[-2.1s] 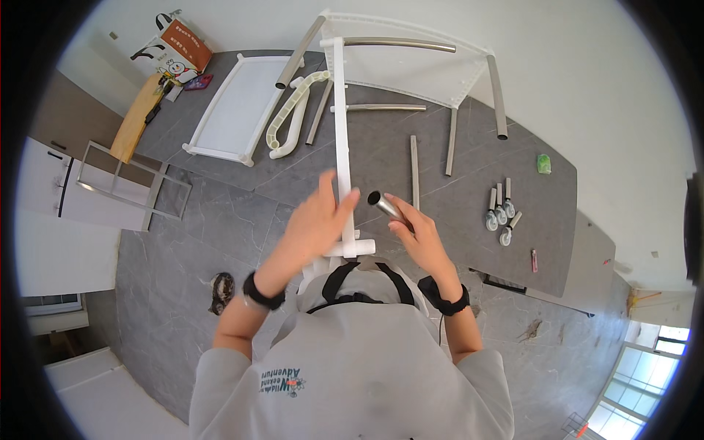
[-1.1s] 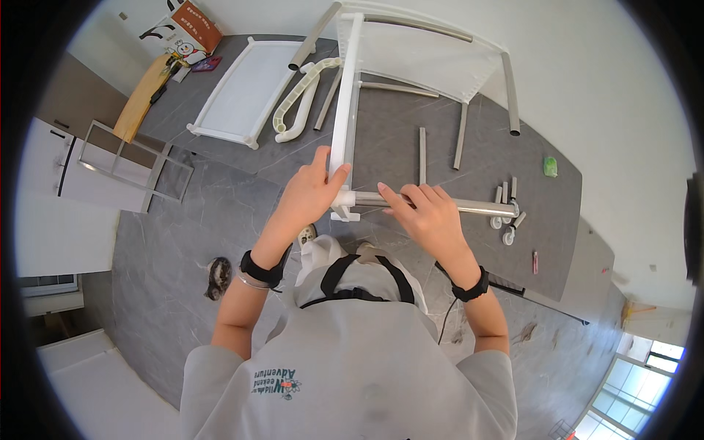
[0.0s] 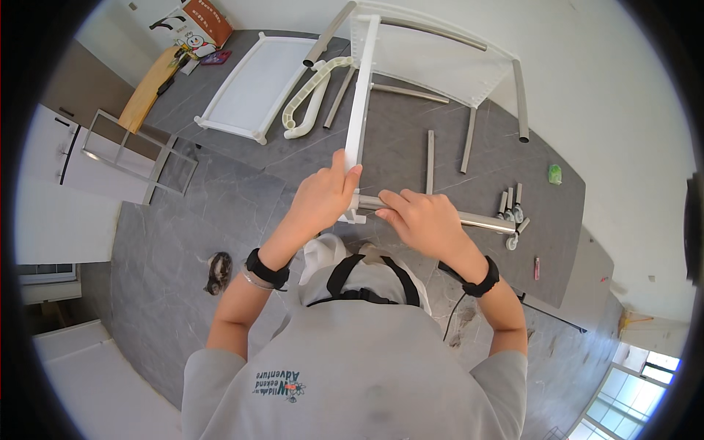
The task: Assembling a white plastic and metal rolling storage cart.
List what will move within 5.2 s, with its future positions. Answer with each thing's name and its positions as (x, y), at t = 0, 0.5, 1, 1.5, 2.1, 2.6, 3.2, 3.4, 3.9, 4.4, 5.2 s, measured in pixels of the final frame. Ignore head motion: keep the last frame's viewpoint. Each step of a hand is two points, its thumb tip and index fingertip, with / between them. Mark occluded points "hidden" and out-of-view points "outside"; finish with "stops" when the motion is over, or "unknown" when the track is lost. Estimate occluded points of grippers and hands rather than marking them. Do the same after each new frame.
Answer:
white plastic cart tray: (360, 115) (367, 113) (363, 114) (365, 111) (359, 113) (354, 113) (360, 113) (357, 109) (328, 101) (363, 93) (346, 86)
steel tube: (440, 214) (446, 213) (444, 211) (445, 211) (435, 216) (432, 214) (443, 210) (453, 177) outside (521, 16) (466, 2)
steel tube: (430, 165) (430, 165) (430, 165) (430, 165) (425, 174) (425, 187) (404, 197) (426, 203) (444, 184) (445, 179) (485, 155)
left hand: (358, 170)/(341, 164) (368, 172)/(353, 165) (361, 171)/(348, 161) (363, 171)/(352, 161) (344, 228)/(338, 217) (353, 228)/(342, 221) (356, 232)/(347, 223) (359, 238)/(345, 227) (317, 216)/(298, 220) (340, 196)/(311, 208) (342, 86)/(317, 121)
right hand: (385, 215)/(389, 197) (373, 215)/(384, 197) (365, 212)/(376, 201) (417, 188)/(421, 179) (428, 196)/(435, 184) (424, 207)/(432, 203) (403, 215)/(411, 210) (417, 211)/(426, 206) (438, 189)/(444, 178) (437, 184)/(447, 165) (467, 162)/(472, 132)

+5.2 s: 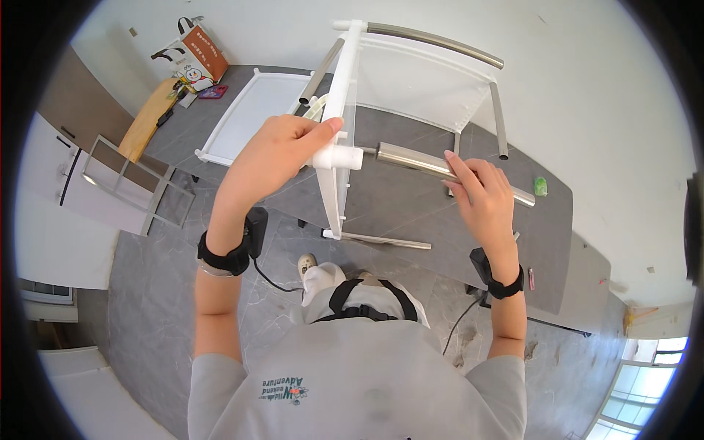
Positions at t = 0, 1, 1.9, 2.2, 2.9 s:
left hand: (338, 124)/(317, 155) (338, 107)/(330, 99) (333, 106)/(330, 101) (335, 107)/(337, 99) (339, 114)/(335, 108)
right hand: (449, 183)/(451, 155) (438, 185)/(447, 156) (415, 187)/(437, 162) (415, 188)/(442, 168) (398, 183)/(411, 153)

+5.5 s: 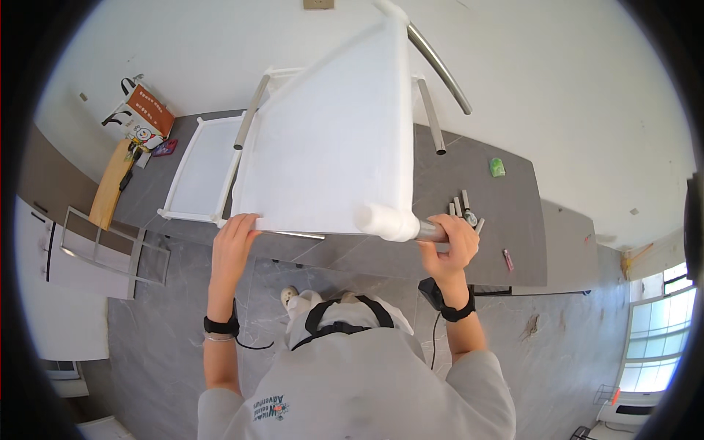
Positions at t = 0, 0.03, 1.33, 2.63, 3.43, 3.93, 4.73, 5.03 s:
white plastic cart tray: (330, 154) (334, 154) (368, 191) (361, 173) (369, 195) (365, 206) (368, 174) (364, 168)
steel tube: (438, 232) (440, 234) hidden (438, 262) hidden hidden (442, 257) (439, 253)
left hand: (259, 232)/(256, 217) (259, 231)/(256, 216) (286, 270)/(289, 251) (269, 224)/(242, 192) (257, 245)/(232, 219) (256, 260)/(231, 237) (265, 221)/(244, 200) (264, 210)/(245, 189)
right hand: (414, 231)/(432, 219) (417, 232)/(435, 221) (482, 292)/(470, 274) (459, 249)/(450, 240) (474, 289)/(466, 272) (471, 298)/(462, 284) (478, 242)/(465, 236) (478, 234)/(464, 225)

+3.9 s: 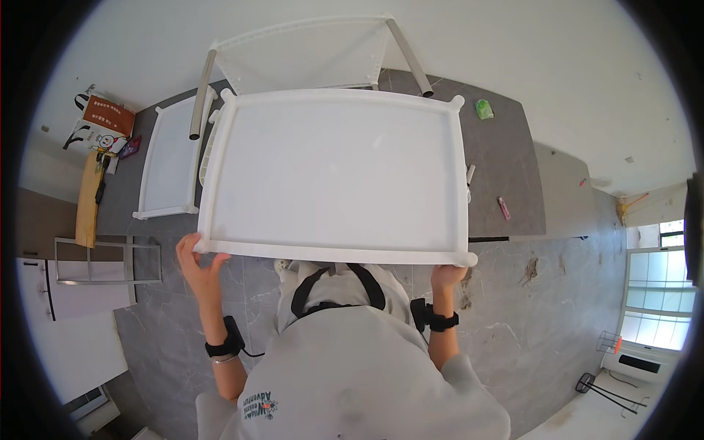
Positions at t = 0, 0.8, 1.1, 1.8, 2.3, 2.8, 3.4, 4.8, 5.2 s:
white plastic cart tray: (336, 170) (334, 135) (329, 128) (323, 135) (333, 129) stops
white tray with four steel legs: (306, 55) (306, 55) (306, 55) (306, 55) (306, 55) (306, 55) (306, 55) outside outside
left hand: (228, 253)/(198, 235) (228, 210)/(202, 193) (225, 198)/(200, 181) (204, 199)/(197, 185) (195, 183)/(208, 172) (185, 182)/(202, 174) (177, 108)/(186, 113) (170, 69)/(172, 69) (125, 84)/(125, 75)
right hand: (466, 257)/(455, 242) (469, 197)/(454, 190) (468, 187)/(452, 178) (471, 189)/(457, 177) (475, 190)/(461, 181) (477, 183)/(470, 183) (489, 92)/(483, 100) (444, 17)/(458, 18) (532, 25)/(546, 28)

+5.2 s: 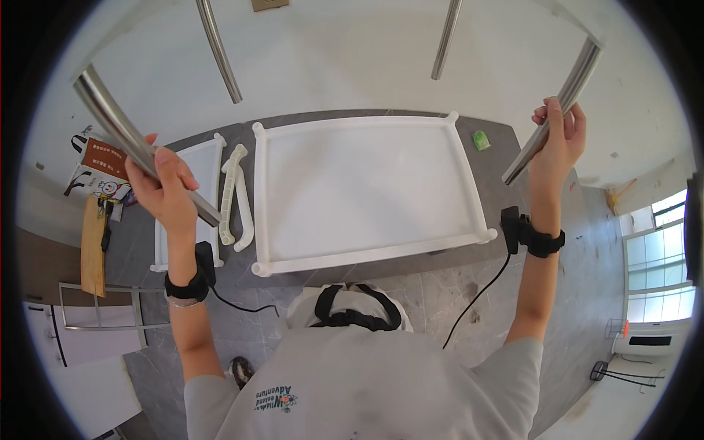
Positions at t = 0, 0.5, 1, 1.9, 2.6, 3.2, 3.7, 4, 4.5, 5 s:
white tray with four steel legs: (341, 3) (365, 61) (395, 66) (106, 101) (131, 99) (368, 68) (364, 53) (365, 52) (371, 89) (371, 89)
left hand: (161, 148)/(157, 134) (203, 227)/(190, 206) (206, 239)/(198, 225) (233, 236)/(233, 234) (235, 239)/(240, 244) (252, 243)/(247, 234) (246, 225)/(246, 218) (246, 226)/(244, 219) (216, 226)/(225, 214) unknown
right hand: (551, 102)/(559, 97) (563, 186)/(568, 178) unknown

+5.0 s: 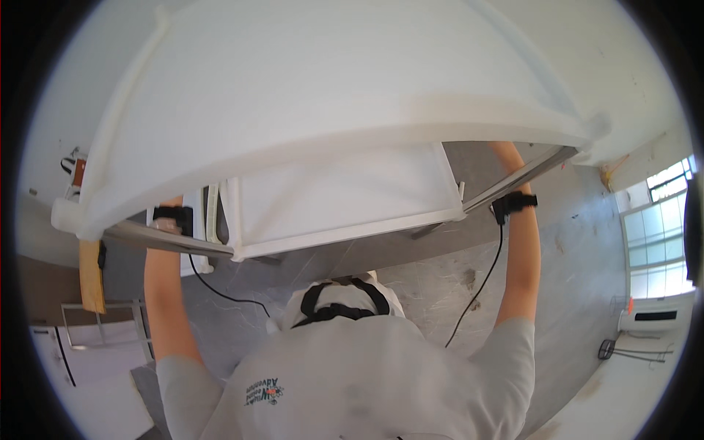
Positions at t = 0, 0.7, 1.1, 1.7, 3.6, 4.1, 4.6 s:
white tray with four steel legs: (330, 77) (330, 77) (330, 77) (330, 77) (330, 77) (354, 94) (308, 108)

